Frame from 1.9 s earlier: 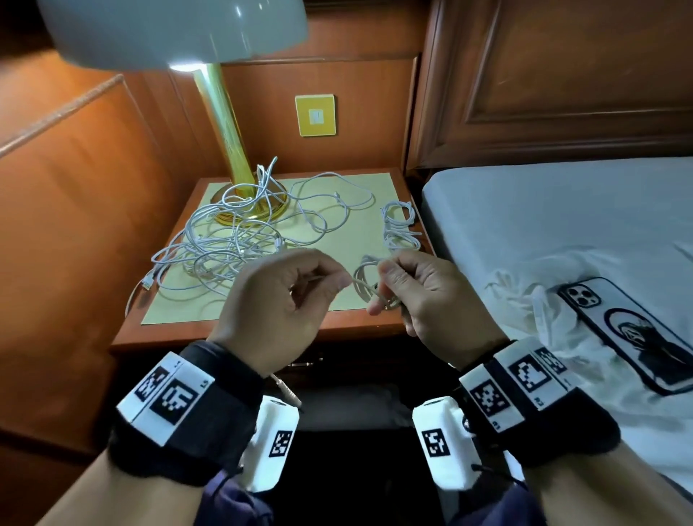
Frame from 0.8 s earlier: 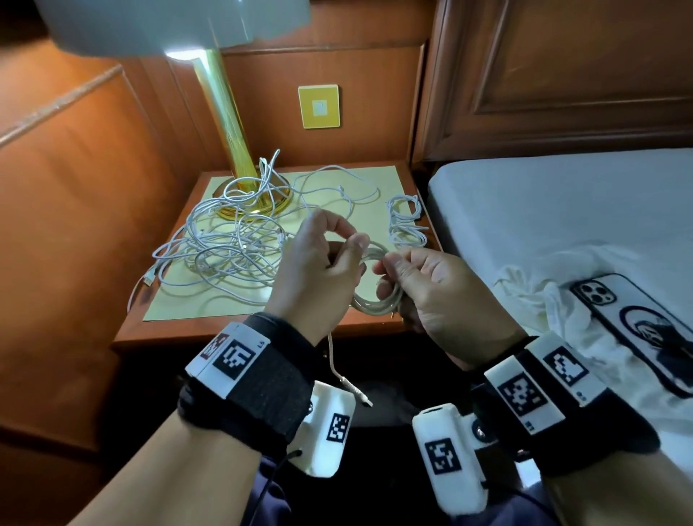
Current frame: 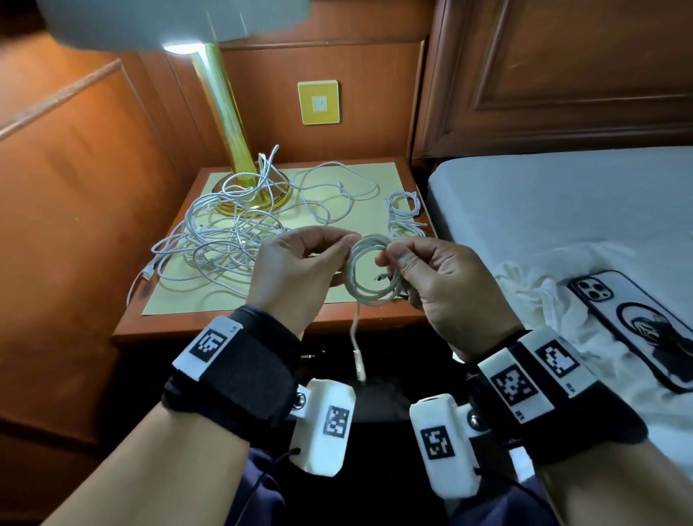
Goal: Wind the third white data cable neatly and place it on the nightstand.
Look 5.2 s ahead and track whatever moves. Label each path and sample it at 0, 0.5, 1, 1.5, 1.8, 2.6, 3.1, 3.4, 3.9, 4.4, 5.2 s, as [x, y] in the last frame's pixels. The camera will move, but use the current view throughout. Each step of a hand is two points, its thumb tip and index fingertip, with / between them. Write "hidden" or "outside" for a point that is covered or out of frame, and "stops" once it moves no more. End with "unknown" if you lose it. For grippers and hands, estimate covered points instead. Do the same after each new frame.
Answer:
off-white coiled data cable: [372, 269] [381, 256] [374, 265] [368, 270] [368, 271] [375, 264] [372, 259] [406, 240] [446, 215] [413, 217] [378, 247]
left hand: [355, 236]/[359, 241] [360, 245]/[365, 227] [368, 260]/[369, 251] [366, 253]/[363, 253] [354, 260]/[367, 259] [365, 257]/[378, 222] [338, 263]/[373, 209] [317, 249]/[362, 230] [324, 242]/[346, 244] [344, 262]/[363, 263] [375, 233]/[373, 249]
right hand: [392, 244]/[379, 265] [404, 232]/[389, 252] [390, 242]/[382, 256] [382, 248]/[373, 260] [383, 247]/[375, 261] [395, 242]/[396, 245] [391, 241]/[389, 242] [431, 220]/[429, 224] [472, 206]/[462, 222] [437, 217]/[431, 225] [399, 243]/[393, 253]

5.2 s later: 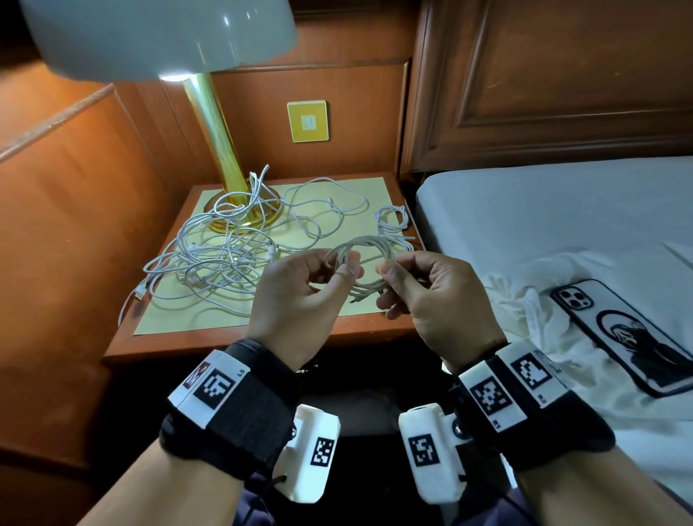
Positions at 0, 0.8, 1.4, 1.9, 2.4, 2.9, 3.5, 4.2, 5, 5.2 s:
off-white coiled data cable: [364, 265] [364, 271] [361, 277] [373, 245] [376, 239] [371, 254] [365, 267] [348, 270] [375, 246] [384, 236]
left hand: [360, 252]/[359, 267] [354, 277]/[370, 289] [369, 300]/[361, 270] [361, 302]/[346, 298] [361, 271]/[356, 252] [366, 263]/[365, 244] [358, 279]/[363, 261] [338, 279]/[350, 281] [343, 239]/[354, 251] [374, 272]/[361, 259]
right hand: [384, 260]/[379, 270] [385, 258]/[380, 264] [383, 258]/[378, 272] [401, 235]/[395, 241] [397, 238]/[390, 249] [389, 248]/[385, 262] [388, 258]/[380, 268] [364, 257]/[359, 270] [390, 242]/[390, 246] [396, 247]/[398, 252]

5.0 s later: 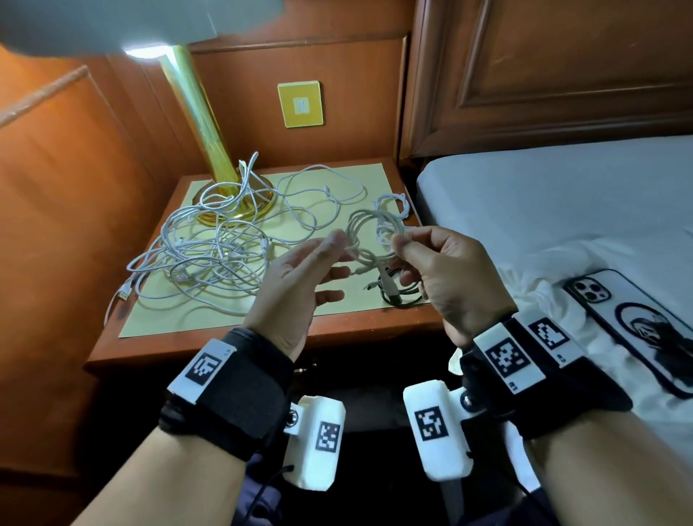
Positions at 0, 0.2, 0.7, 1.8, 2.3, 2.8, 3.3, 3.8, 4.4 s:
off-white coiled data cable: [375, 239] [385, 228] [381, 246] [363, 248] [366, 251] [366, 258] [359, 250] [344, 251] [369, 225]
left hand: [339, 233]/[352, 245] [374, 269]/[360, 254] [366, 283]/[363, 279] [355, 259]/[353, 249] [371, 265]/[364, 256] [361, 271]/[362, 263] [361, 251]/[361, 248] [357, 258]/[352, 258] [358, 219]/[357, 222]
right hand: [391, 234]/[391, 238] [398, 239]/[400, 246] [397, 242]/[398, 247] [376, 254]/[372, 264] [382, 249]/[380, 248] [384, 254]/[374, 257] [377, 259]/[365, 257] [376, 264]/[368, 245] [389, 223]/[387, 211]

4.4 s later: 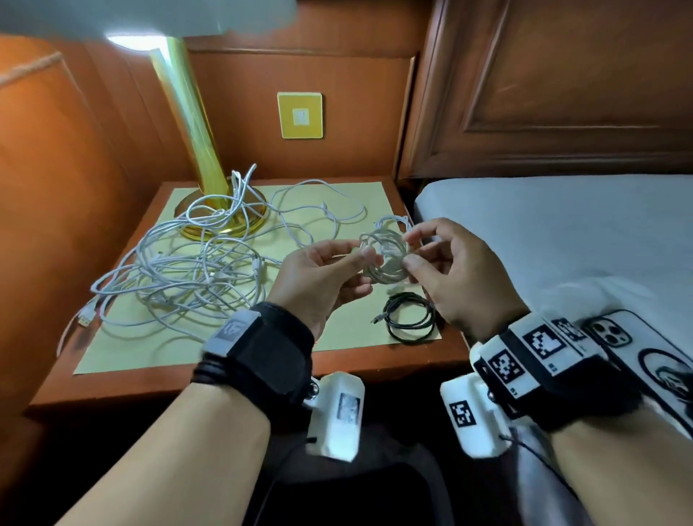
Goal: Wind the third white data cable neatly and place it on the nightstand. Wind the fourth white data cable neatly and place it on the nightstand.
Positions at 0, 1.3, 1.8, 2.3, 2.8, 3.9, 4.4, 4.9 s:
off-white coiled data cable: [383, 255] [386, 201] stops
white data cable: [323, 205] [323, 205] [307, 206] [307, 212] [313, 176] [299, 302] [301, 225] [353, 202]
tangled bunch of white cables: [186, 273] [186, 273] [186, 273] [186, 273] [186, 273] [186, 273] [186, 273] [223, 269]
left hand: [374, 249]/[370, 251] [342, 211]/[338, 216] [279, 245]/[274, 256] [254, 245]/[251, 245] [251, 238]/[244, 228] [206, 365]/[230, 358] [239, 278]/[237, 286] [164, 237]/[158, 221]
right hand: [407, 254]/[406, 241] [389, 188]/[409, 203] [324, 224]/[331, 228] [300, 135]/[313, 149] [303, 134]/[298, 121] [319, 204]/[305, 227] [281, 200]/[282, 225] [346, 186]/[344, 215]

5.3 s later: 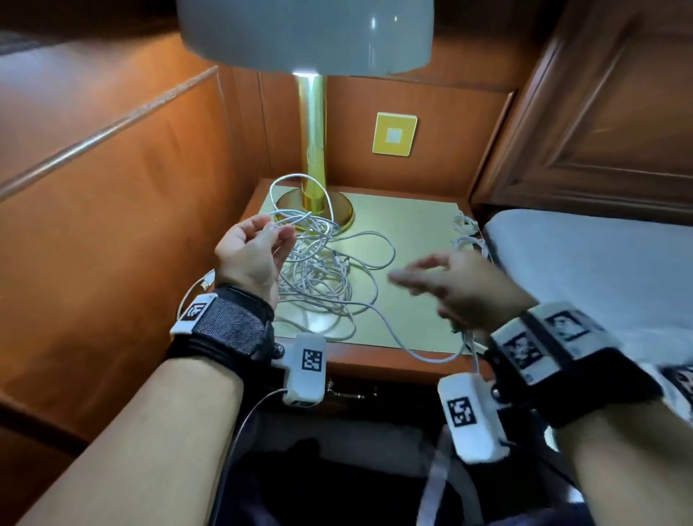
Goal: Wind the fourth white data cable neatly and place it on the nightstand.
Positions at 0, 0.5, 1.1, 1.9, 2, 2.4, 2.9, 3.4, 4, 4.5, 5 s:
white data cable: [422, 356] [356, 313] [374, 256] [428, 250] [439, 240] [377, 315] [428, 245] [412, 244] [518, 240] [419, 271] [369, 340]
tangled bunch of white cables: [310, 264] [311, 266] [310, 263] [309, 269] [309, 266] [313, 270] [318, 268] [333, 270] [318, 265] [309, 267] [301, 262]
left hand: [274, 228]/[270, 219] [280, 249]/[283, 253] [266, 236]/[288, 245] [228, 241]/[248, 248] [229, 241]/[248, 247] [241, 228]/[262, 241] [262, 233]/[284, 243] [323, 242]/[328, 212] [319, 264]/[316, 269] [307, 268]/[326, 271] [327, 268]/[342, 261]
right hand: [388, 273]/[405, 276] [343, 328]/[353, 294] [408, 200]/[423, 215] [433, 191]/[436, 205] [458, 189]/[459, 191] [334, 317]/[383, 300] [429, 184]/[458, 231] [416, 186]/[442, 221] [566, 160]/[568, 205] [417, 269]/[417, 264] [346, 316]/[380, 316]

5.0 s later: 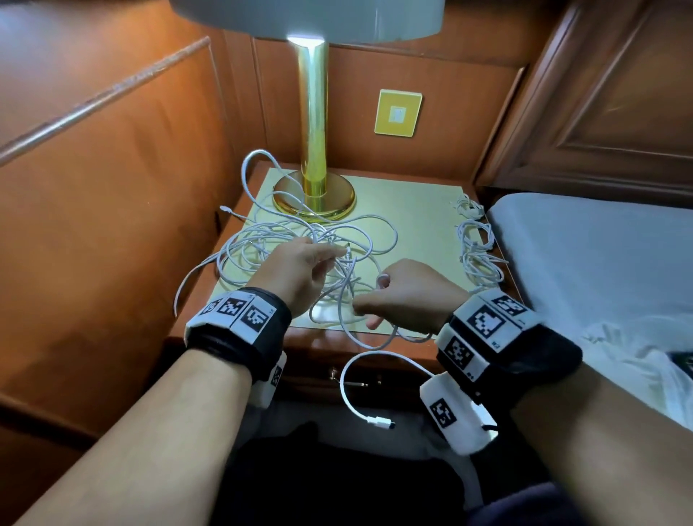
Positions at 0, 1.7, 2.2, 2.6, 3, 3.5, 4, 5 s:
white data cable: [379, 331] hidden [511, 256] [582, 340] outside [527, 349] [572, 309] [503, 356]
tangled bunch of white cables: [303, 249] [304, 259] [281, 253] stops
left hand: [330, 256]/[345, 248] [316, 267]/[314, 276] [322, 256]/[333, 233] [401, 329]/[440, 324] [440, 337]/[507, 344] [486, 325]/[518, 315] [471, 299]/[465, 325] [496, 315]/[490, 332]

